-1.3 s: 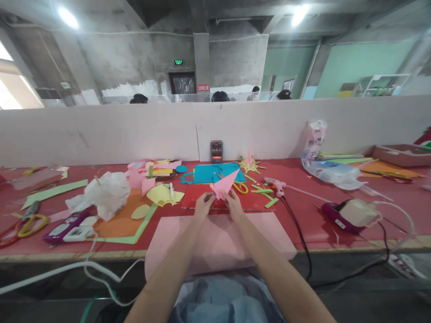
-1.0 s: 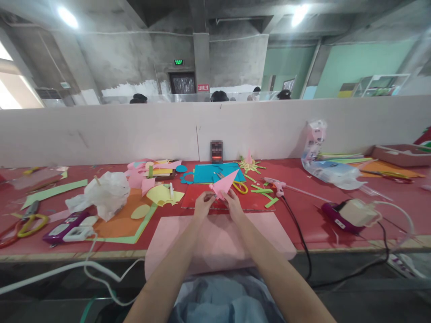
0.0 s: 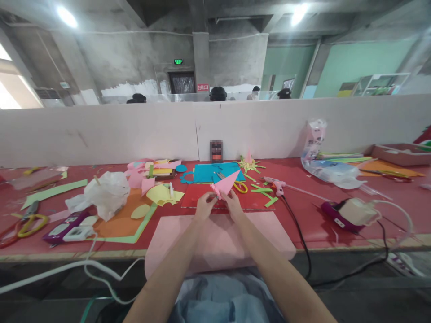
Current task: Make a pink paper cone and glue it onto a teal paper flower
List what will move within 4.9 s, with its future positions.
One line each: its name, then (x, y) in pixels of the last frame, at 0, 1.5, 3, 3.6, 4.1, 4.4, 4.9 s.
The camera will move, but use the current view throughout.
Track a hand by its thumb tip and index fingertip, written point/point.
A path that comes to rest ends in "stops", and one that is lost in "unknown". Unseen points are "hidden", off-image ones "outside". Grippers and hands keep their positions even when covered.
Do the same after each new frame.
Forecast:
left hand: (217, 198)/(218, 195) (219, 198)/(218, 202) (217, 195)/(216, 200) (215, 195)/(215, 199) (214, 194)/(215, 200) (215, 195)/(216, 198) (210, 192)/(213, 195)

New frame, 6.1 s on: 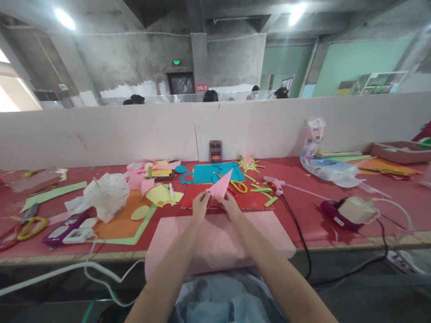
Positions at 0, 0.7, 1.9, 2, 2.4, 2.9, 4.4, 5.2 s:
pink paper cone: (220, 187) (220, 187) (219, 186) (219, 186) (219, 187) (216, 191) (215, 206) (217, 204)

